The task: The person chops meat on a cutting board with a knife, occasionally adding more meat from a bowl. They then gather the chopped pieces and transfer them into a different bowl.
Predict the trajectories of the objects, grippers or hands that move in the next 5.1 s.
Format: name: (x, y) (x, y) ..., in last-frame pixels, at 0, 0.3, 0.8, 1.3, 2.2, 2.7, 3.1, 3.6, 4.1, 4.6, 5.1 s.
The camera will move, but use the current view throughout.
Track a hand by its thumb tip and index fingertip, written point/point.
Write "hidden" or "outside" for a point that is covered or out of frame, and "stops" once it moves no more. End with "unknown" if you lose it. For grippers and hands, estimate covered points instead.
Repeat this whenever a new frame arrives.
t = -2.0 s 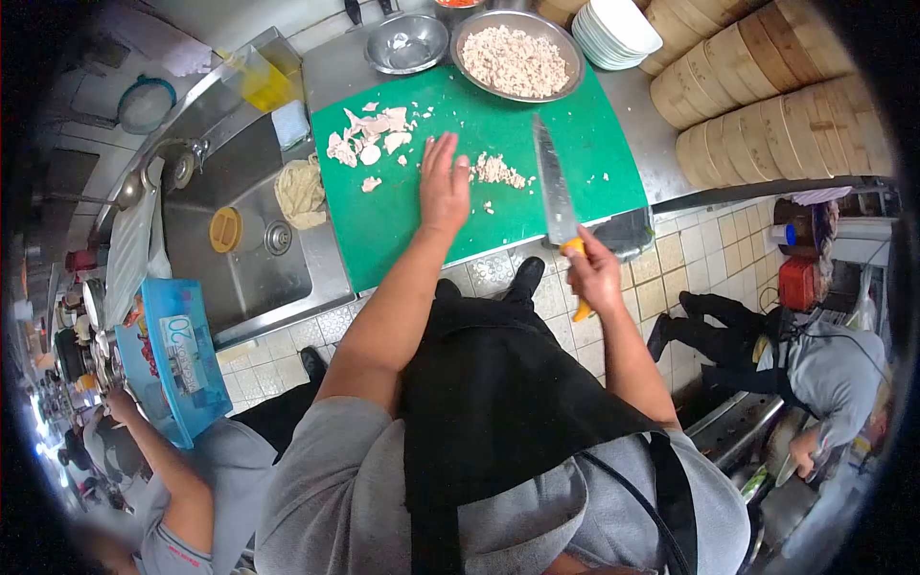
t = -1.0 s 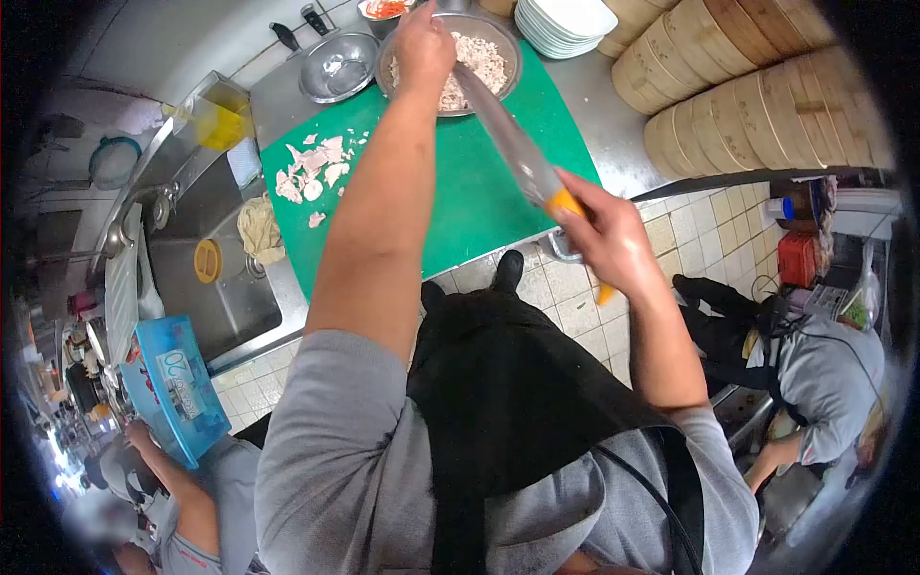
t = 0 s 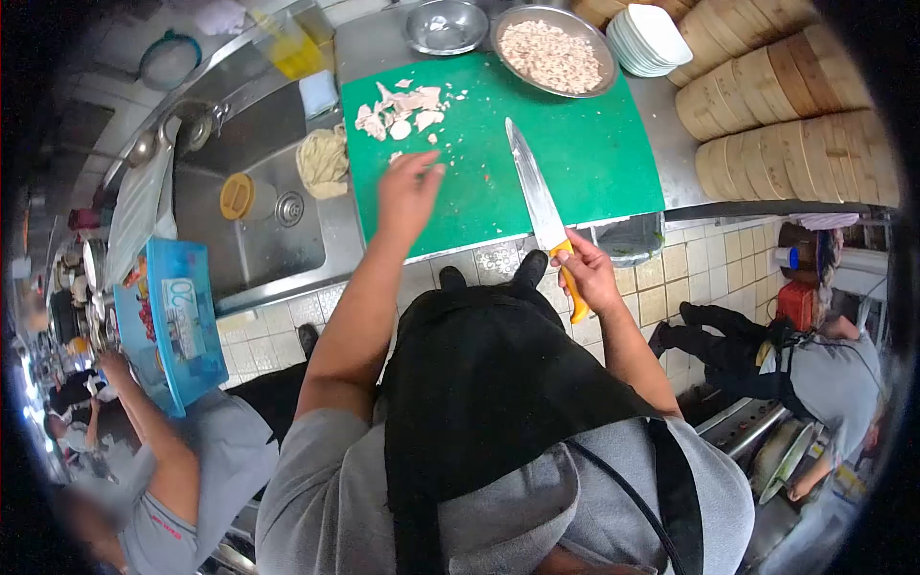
knife with yellow handle: (543, 213) (576, 170) (620, 127) (557, 160) (539, 146) (533, 148) (532, 153) (534, 146) (514, 155) (506, 157) (496, 157)
pile of pale meat slices: (400, 111) (400, 111) (425, 102) (470, 145) (468, 151) (465, 154) (498, 149) (491, 150) (491, 148) (489, 150) (482, 154)
left hand: (438, 167)/(435, 154) (422, 138)/(410, 122) (448, 111)/(421, 89) (477, 139)/(462, 114) (505, 154)/(505, 152) (506, 155)/(505, 151) (494, 150)/(490, 143) (489, 170)/(492, 156) (499, 169)/(498, 161) (485, 174)/(484, 163) (469, 177)/(468, 163)
right hand: (560, 255)/(559, 229) (597, 215)/(593, 183) (645, 185)/(644, 148) (593, 203)/(582, 165) (569, 207)/(561, 164) (568, 210)/(557, 166) (571, 211)/(560, 166) (562, 206)/(554, 154) (559, 213)/(542, 168) (555, 214)/(536, 168) (548, 216)/(530, 171)

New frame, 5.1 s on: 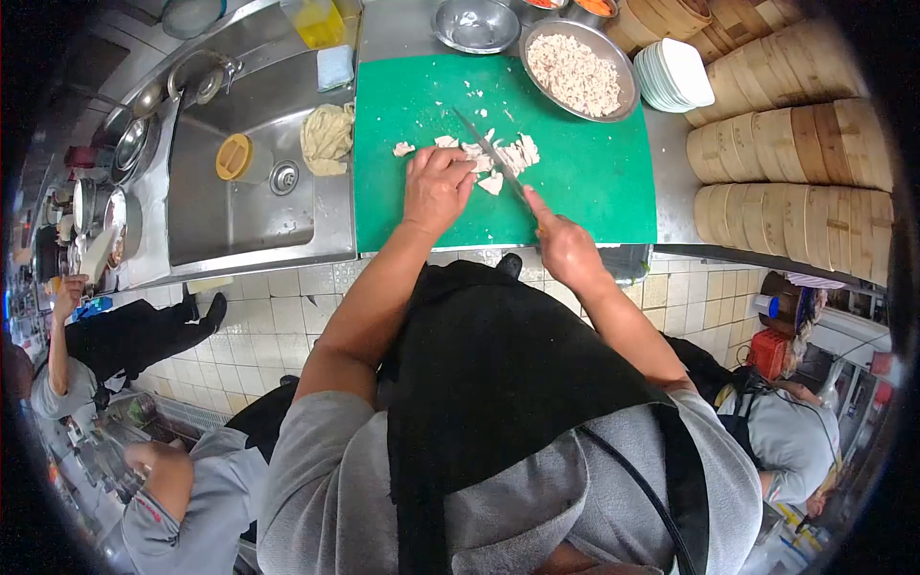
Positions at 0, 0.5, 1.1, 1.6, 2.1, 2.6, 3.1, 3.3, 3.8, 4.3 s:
knife with yellow handle: (502, 165) (501, 161) (492, 162) (488, 166) (478, 172) (475, 163) (487, 152) (492, 156) (472, 175) (469, 172)
left hand: (471, 180)/(473, 167) (481, 171)/(483, 159) (469, 177)/(468, 164) (465, 181)/(467, 166) (462, 178)/(459, 173) (463, 178)/(460, 177) (451, 173)/(443, 159) (426, 167)/(411, 144) (448, 188)/(442, 174) (436, 192)/(433, 184)
right hand: (542, 232)/(532, 185) (539, 223)/(531, 174) (533, 230)/(521, 182) (522, 220)/(515, 174) (520, 224)/(507, 179) (519, 228)/(504, 183) (528, 219)/(515, 176) (531, 216)/(519, 171) (518, 229)/(502, 184) (518, 230)/(501, 183)

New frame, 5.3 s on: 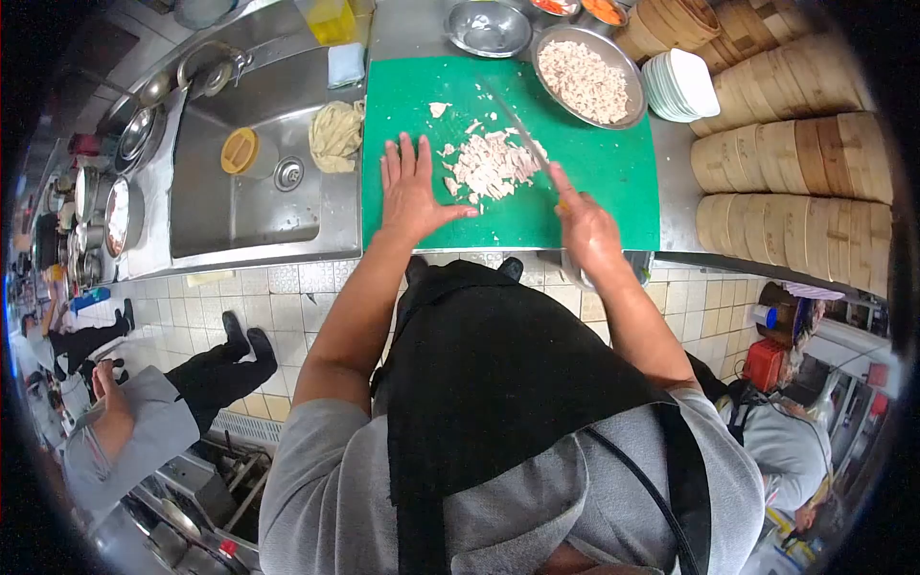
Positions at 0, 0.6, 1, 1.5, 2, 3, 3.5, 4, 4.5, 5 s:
knife with yellow handle: (530, 145) (550, 158) (533, 164) (550, 160) (539, 188) (537, 162) (541, 157) (531, 144) (543, 142) (520, 134)
pile of pale meat slices: (492, 164) (511, 162) (509, 155) (510, 147) (501, 158) (514, 154) (518, 153) (514, 152) (515, 153) (505, 149)
left hand: (470, 207)/(424, 136) (519, 188)/(514, 125) (522, 150)/(496, 114) (540, 160)/(514, 130) (525, 203)/(467, 144) (513, 160)/(512, 148) (509, 161)/(505, 142) (505, 161)/(502, 150) (510, 171)/(500, 150) (503, 172)/(501, 161)
right hand: (559, 214)/(551, 168) (567, 216)/(569, 173) (552, 227)/(555, 181) (565, 224)/(568, 182) (566, 251)/(562, 208) (562, 225)/(558, 183) (565, 219)/(562, 176) (557, 215)/(556, 169) (565, 212)/(565, 162) (548, 211)/(543, 164)

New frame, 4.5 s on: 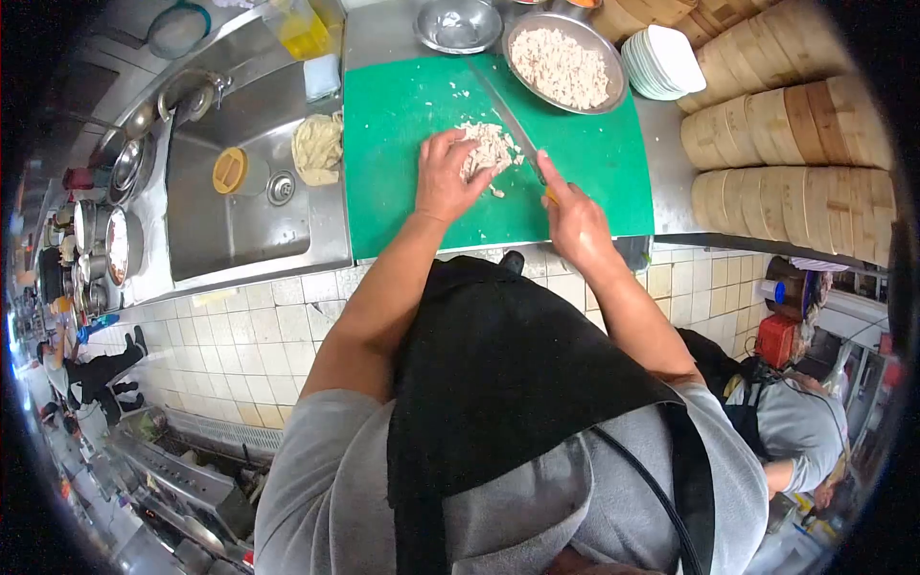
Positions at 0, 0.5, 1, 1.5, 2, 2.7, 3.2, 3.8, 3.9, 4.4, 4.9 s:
knife with yellow handle: (519, 135) (496, 129) (490, 135) (497, 133) (485, 144) (495, 147) (498, 132) (475, 157) (476, 155) (480, 146) (472, 148)
left hand: (489, 167)/(477, 147) (484, 169)/(480, 158) (481, 169)/(477, 155) (477, 172)/(473, 162) (477, 172)/(472, 162) (481, 179)/(474, 157) (486, 175)/(467, 134) (470, 177)/(468, 166) stops
right hand: (549, 203)/(543, 152) (532, 204)/(522, 157) (531, 205)/(517, 158) (530, 202)/(519, 157) (527, 206)/(511, 161) (539, 204)/(524, 162) (526, 199)/(522, 154) (512, 201)/(498, 157) (513, 201)/(498, 158) (522, 199)/(507, 157) (516, 201)/(500, 160)

